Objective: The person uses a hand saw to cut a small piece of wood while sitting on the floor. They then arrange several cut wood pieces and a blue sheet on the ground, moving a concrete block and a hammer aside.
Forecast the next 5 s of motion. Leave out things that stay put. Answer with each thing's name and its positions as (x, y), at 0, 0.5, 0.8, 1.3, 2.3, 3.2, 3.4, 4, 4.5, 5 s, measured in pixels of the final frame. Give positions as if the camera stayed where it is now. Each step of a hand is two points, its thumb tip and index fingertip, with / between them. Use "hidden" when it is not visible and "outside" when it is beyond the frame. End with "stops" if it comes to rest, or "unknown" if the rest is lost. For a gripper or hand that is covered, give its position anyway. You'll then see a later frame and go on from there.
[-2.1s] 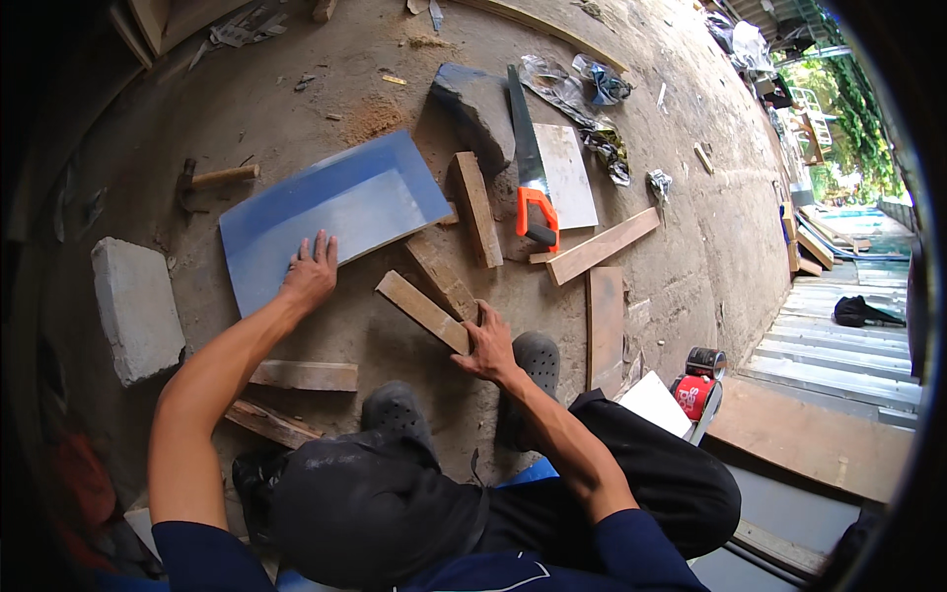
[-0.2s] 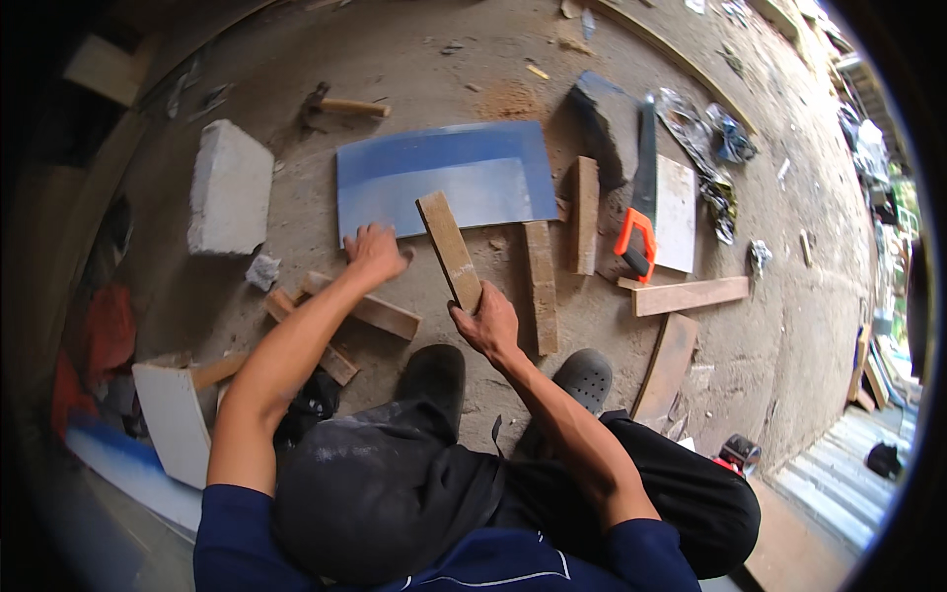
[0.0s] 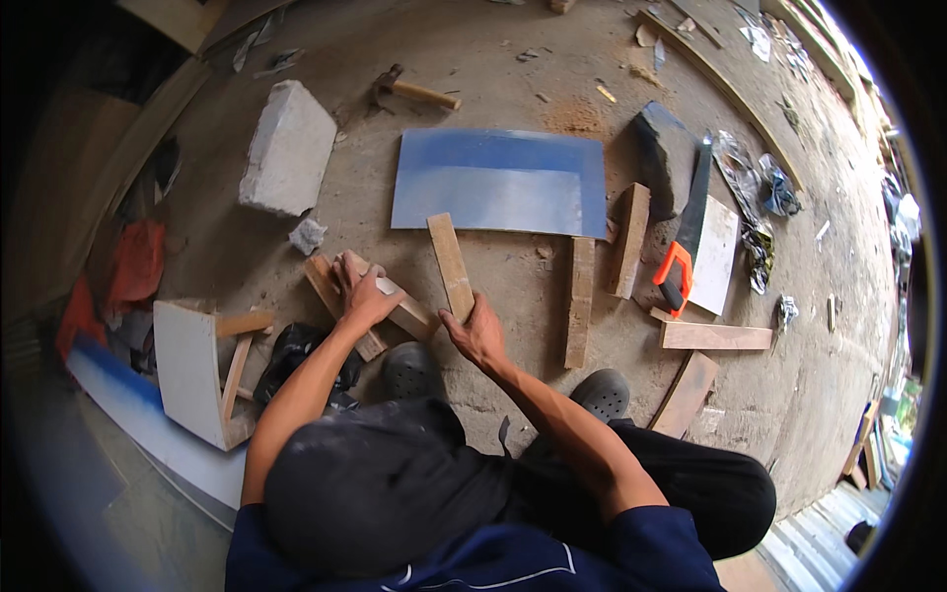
short light wood block: (451, 269) (427, 284) (428, 282) (418, 281) (410, 292) stops
short pale wood block: (388, 296) (338, 268) (328, 266) stops
left hand: (401, 294)/(380, 271) (355, 271)/(365, 259) (357, 266)/(367, 256) (356, 239)/(352, 219) (426, 269)/(395, 247) (420, 265)/(393, 241) (420, 266)/(392, 241) (418, 268)/(390, 242) (416, 269)/(388, 242) (481, 236)/(456, 203)
right hand: (446, 314)/(472, 295) (416, 321)/(448, 303) (417, 319)/(450, 300) (406, 317)/(430, 303) (418, 311)/(428, 289) (569, 286)/(595, 270) (568, 286)/(595, 271) (567, 286)/(594, 271) (563, 286)/(593, 271) (648, 276)/(657, 284)

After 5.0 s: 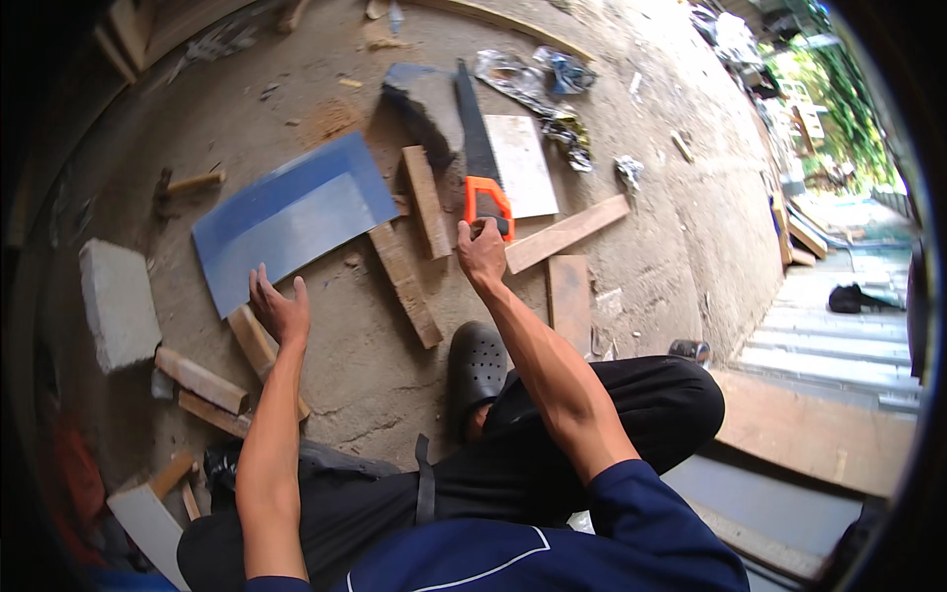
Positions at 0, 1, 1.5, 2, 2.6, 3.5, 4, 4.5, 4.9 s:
thick brown wood block: (426, 201) (426, 201) (426, 201) (426, 201) (426, 201) (426, 201) (426, 201) (461, 202) (453, 207)
long flat reddish plank: (567, 232) (577, 221) (327, 80) (156, 276) (295, 319) (332, 316) (338, 312) (340, 308) (322, 314)
hand saw with orange handle: (478, 154) (478, 154) (478, 154) (478, 154) (478, 154) (478, 154) (478, 154) (499, 159) (488, 158)
left hand: (296, 279)/(260, 264) (357, 231)/(338, 217) (308, 163)/(315, 159) (156, 263)/(167, 245) (203, 333)/(214, 338) (231, 344)/(238, 347) (237, 344)/(244, 347) (239, 338)/(245, 339) (231, 342)/(235, 344)
right hand: (463, 223)/(479, 224) (544, 231)/(539, 240) (399, 207)/(403, 157) (290, 303)/(266, 237) (401, 291)/(374, 257) (434, 229)/(446, 231) (433, 231)/(459, 223) (485, 227)/(505, 216) (414, 265)/(424, 241)

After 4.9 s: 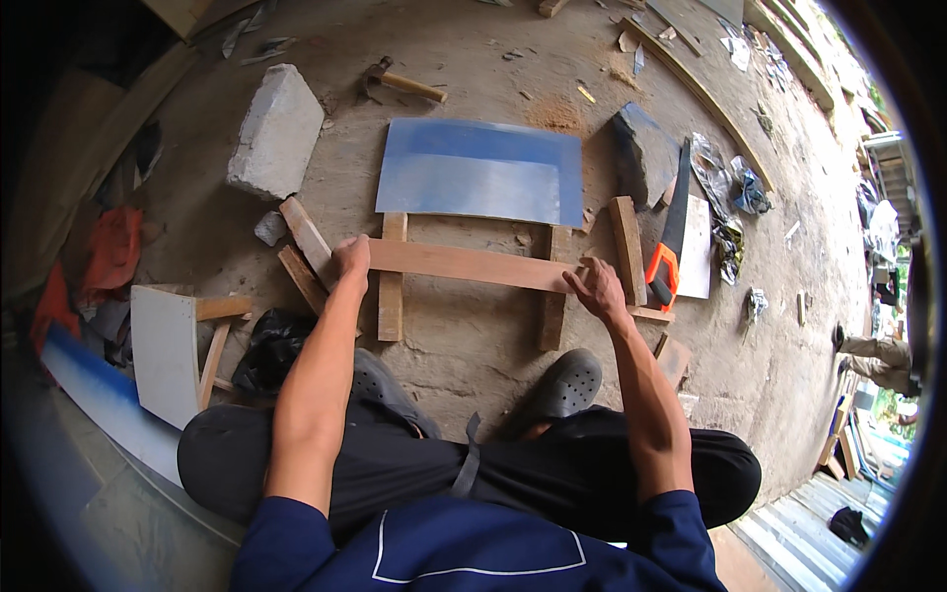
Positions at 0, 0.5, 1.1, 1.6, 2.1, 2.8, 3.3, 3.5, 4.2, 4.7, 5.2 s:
long flat reddish plank: (473, 265) (486, 264) (490, 258) (484, 276) (489, 273) (488, 272) (488, 273) (486, 273) (493, 276) stops
left hand: (364, 235)/(363, 240) (376, 231)/(377, 236) (370, 234)/(370, 240) (371, 246)/(370, 255) (378, 247)/(379, 253) (377, 248)/(377, 252) (372, 250)/(374, 265) (371, 247)/(373, 262) (370, 248)/(365, 257) (410, 249)/(390, 223) (547, 274)/(529, 257)
right hand: (569, 275)/(585, 261) (591, 256)/(597, 273) (604, 238)/(602, 244) (582, 255)/(591, 261) (584, 260)/(595, 262) (573, 280)/(583, 261) (565, 277)/(572, 266) (563, 275)/(564, 267) (559, 277)/(564, 272) (557, 283)/(560, 273) (556, 278)/(557, 275)

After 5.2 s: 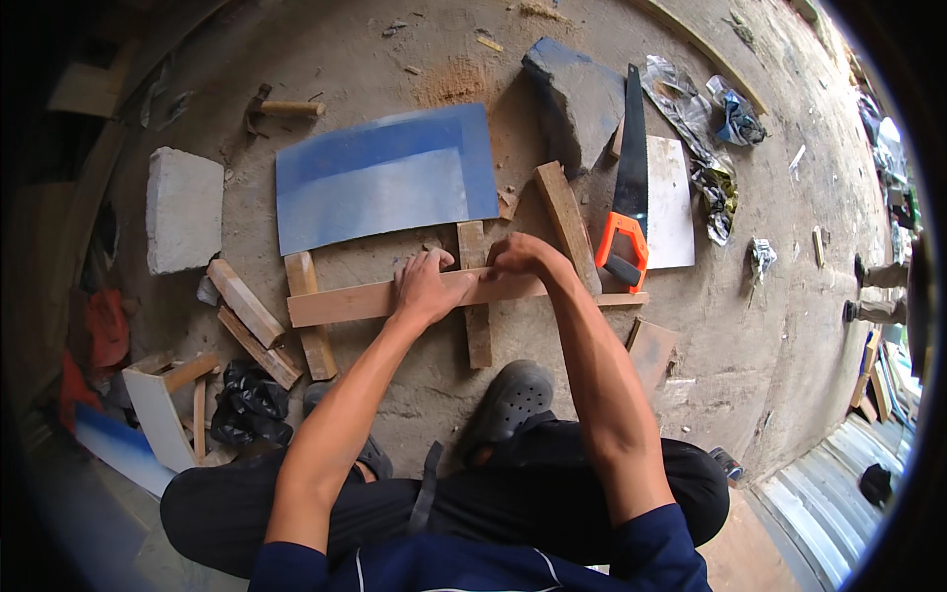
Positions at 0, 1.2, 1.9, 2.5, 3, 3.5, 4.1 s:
left hand: (468, 279)/(448, 261) (488, 280)/(451, 281) (492, 270)/(471, 273) (493, 279)/(476, 299) (486, 276)/(449, 269) (484, 275)/(448, 277) (451, 255)/(433, 249)
right hand: (488, 275)/(494, 268) (492, 284)/(486, 274) (508, 281)/(508, 271) (506, 291)/(504, 273) (498, 277)/(498, 270) stops

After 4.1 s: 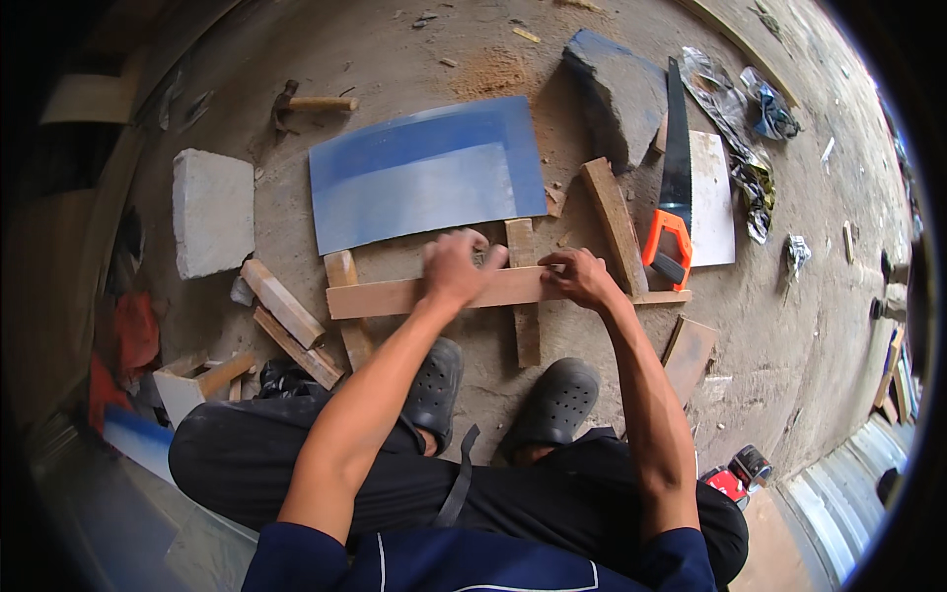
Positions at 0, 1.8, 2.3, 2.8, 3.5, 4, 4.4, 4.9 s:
long flat reddish plank: (456, 290) (464, 280) (466, 278) (460, 285) (460, 285) (468, 278) (471, 274) (417, 172)
left hand: (500, 253)/(481, 247) (336, 282)/(338, 285) (330, 276)/(314, 272) (529, 262)/(516, 255) (533, 263)/(517, 259) (525, 259)/(500, 255) (529, 258)/(499, 266) (467, 138)/(432, 172)
right hand: (547, 277)/(545, 265) (543, 257)/(545, 250) (539, 255)/(540, 249) (540, 255)/(547, 251) (541, 266)/(545, 253) (622, 226)/(620, 223) (626, 203)/(641, 201) (599, 248)/(618, 227)

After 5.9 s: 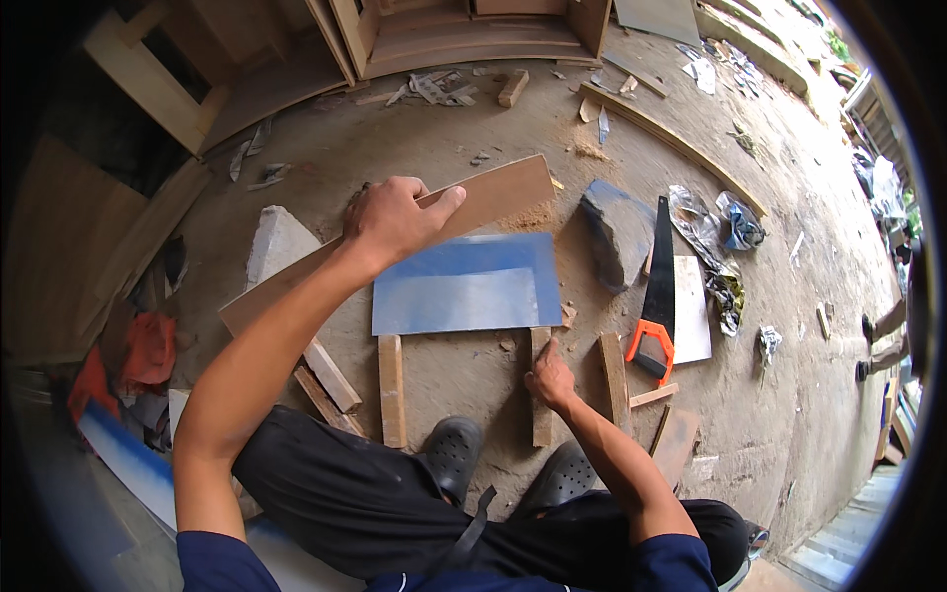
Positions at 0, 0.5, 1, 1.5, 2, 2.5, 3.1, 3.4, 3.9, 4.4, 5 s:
blue painted sheet: (466, 284) (466, 284) (466, 284) (466, 284) (479, 286) (445, 285) (389, 341) (345, 396) (354, 399) stops
short rough brown wood block: (542, 388) (494, 369) (425, 394) (364, 446) (414, 408) (414, 408) (414, 408) (414, 408) hidden hidden hidden
long flat reddish plank: (388, 234) (369, 240) (338, 288) (343, 309) (348, 296) (317, 302) (270, 290) (245, 283) (224, 279) (248, 287) (341, 267)
pale grey concrete block: (280, 252) (280, 252) (280, 252) (280, 252) (280, 252) (280, 252) (280, 252) (280, 252) (280, 276) (335, 264) (476, 272)
left hand: (459, 197)/(417, 223) (437, 196)/(395, 224) (385, 238)/(357, 276) (386, 263)/(364, 292) (389, 255)/(369, 282) (360, 252)/(330, 288) (285, 242)/(268, 285) (262, 237)/(242, 281) (228, 238)/(223, 278) (263, 238)/(252, 280) (404, 232)/(371, 257)
right hand: (525, 375)/(560, 339) (474, 367)/(492, 325) (412, 378)/(418, 382) (333, 422)/(343, 411) (554, 295)/(591, 292) (507, 288)/(545, 293) (470, 312)/(474, 309) (405, 370)/(414, 364) (306, 293)/(284, 270) (349, 272)/(331, 266) (529, 289)/(519, 264)

